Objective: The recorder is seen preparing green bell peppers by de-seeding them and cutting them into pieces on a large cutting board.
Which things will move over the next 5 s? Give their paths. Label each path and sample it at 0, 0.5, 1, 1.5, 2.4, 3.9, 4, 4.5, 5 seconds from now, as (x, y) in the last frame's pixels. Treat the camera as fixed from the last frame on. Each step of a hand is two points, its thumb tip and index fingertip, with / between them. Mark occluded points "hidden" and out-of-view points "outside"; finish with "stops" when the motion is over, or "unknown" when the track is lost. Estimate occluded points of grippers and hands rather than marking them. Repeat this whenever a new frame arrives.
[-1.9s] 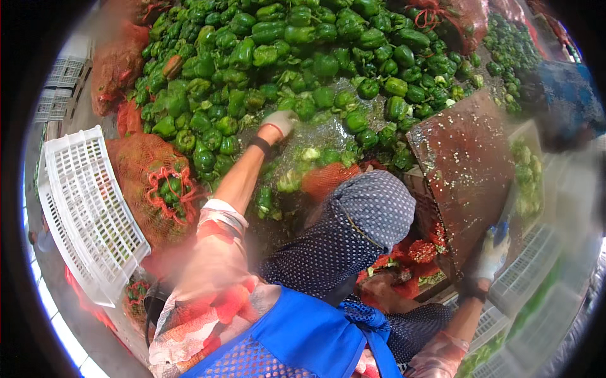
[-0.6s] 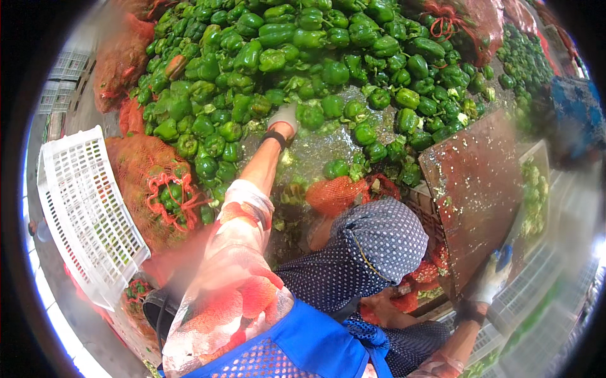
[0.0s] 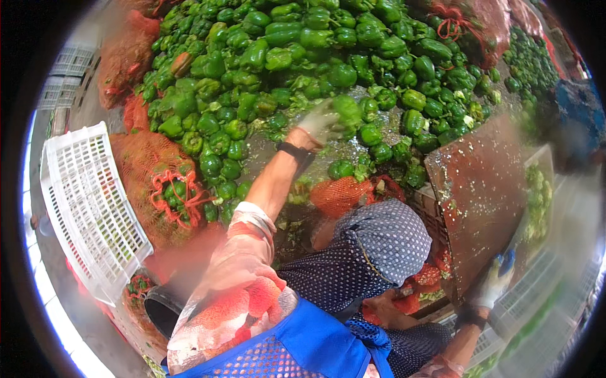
handful of pepper scraps: hidden hidden hidden hidden hidden hidden hidden (331, 146) (316, 125)
left hand: (334, 112)/(332, 100) (278, 118)/(275, 112) (264, 125)/(262, 118) (304, 134)/(304, 121) (313, 112)/(321, 99) (317, 123)/(315, 109) (315, 105)/(303, 88) (338, 155)/(344, 142) (322, 124)/(325, 116)

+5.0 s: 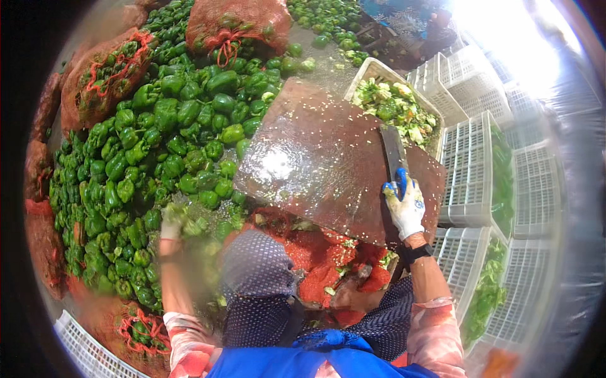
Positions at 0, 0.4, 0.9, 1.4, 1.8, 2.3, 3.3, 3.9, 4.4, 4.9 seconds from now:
cleaver knife: (393, 154) (387, 154) (392, 150) (394, 150) (386, 150) (373, 147) (386, 150) (392, 147) (396, 148) (393, 153)
handful of pepper scraps: (180, 214) (380, 59) hidden hidden hidden hidden hidden hidden hidden hidden
handful of pepper scraps: hidden hidden hidden hidden hidden hidden hidden hidden (189, 244) (214, 218)
left hand: (182, 209)/(181, 201) (373, 71)/(359, 35) (189, 247)/(176, 235) (195, 257)/(187, 248) (203, 278)/(199, 266) (185, 269)/(184, 264) (210, 306)/(205, 301) (189, 271)/(188, 266) (194, 251)/(173, 245) (209, 209)/(196, 198)
right hand: (388, 185)/(404, 171) (377, 184)/(392, 170) (385, 176)/(397, 162) (391, 177)/(401, 163) (387, 177)/(398, 162) (368, 180)/(386, 165) (390, 176)/(396, 162) (393, 174)/(401, 161) (394, 176)/(403, 163) (393, 181)/(403, 167)

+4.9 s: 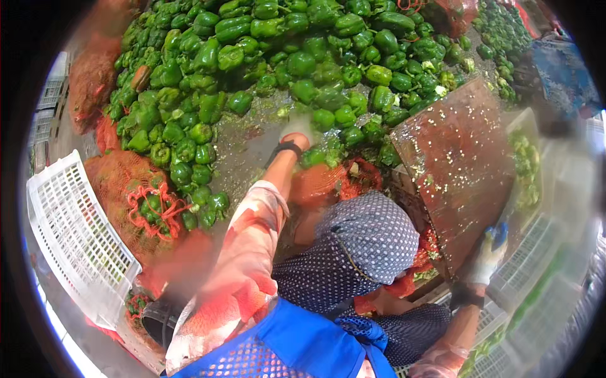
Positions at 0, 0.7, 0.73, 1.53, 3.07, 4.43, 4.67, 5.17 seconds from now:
handful of pepper scraps: (314, 142) (307, 143) (316, 145) (362, 72) hidden hidden hidden hidden
handful of pepper scraps: hidden hidden hidden hidden hidden hidden (359, 166) (347, 161)
left hand: (317, 131)/(308, 113) (297, 126)/(301, 116) (300, 126)/(304, 116) (375, 71)/(374, 55) (333, 149)/(330, 137) (362, 171)/(368, 152) (361, 178)/(364, 171) (343, 160)/(344, 151)

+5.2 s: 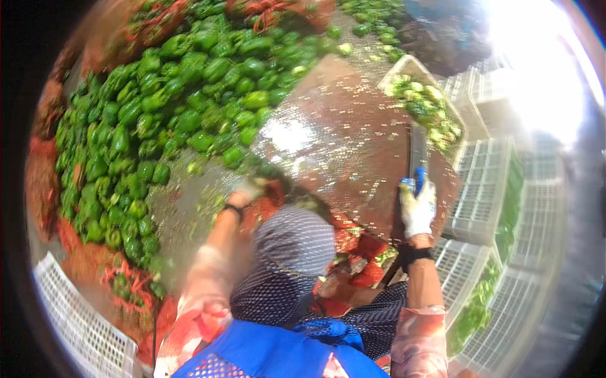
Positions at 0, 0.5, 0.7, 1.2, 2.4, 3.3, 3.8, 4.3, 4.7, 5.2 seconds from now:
cleaver knife: (418, 153) (409, 145) (419, 151) (423, 154) (422, 149) (420, 144) (432, 159) (412, 160) (409, 190) (393, 184)
large green bell pepper: hidden hidden hidden hidden hidden hidden (207, 98) (302, 57) (360, 131) (356, 133)
handful of pepper scraps: (258, 184) (361, 53) hidden hidden hidden hidden hidden hidden hidden hidden
left hand: (253, 185)/(253, 177) (350, 80)/(355, 44) (255, 102)/(243, 69) (176, 154)/(168, 148) (133, 121)/(121, 112) (197, 131)/(187, 118) (204, 104)/(196, 105) (315, 56)/(313, 37) (371, 120)/(349, 106) (366, 121)/(349, 117)
right hand: (399, 177)/(417, 166) (406, 172)/(420, 162) (408, 174)/(426, 165) (415, 180)/(427, 171) (415, 177)/(427, 168) (414, 174)/(430, 165) (412, 184)/(430, 174) (415, 181)/(417, 173) (405, 235)/(402, 212) (392, 229)/(388, 203)

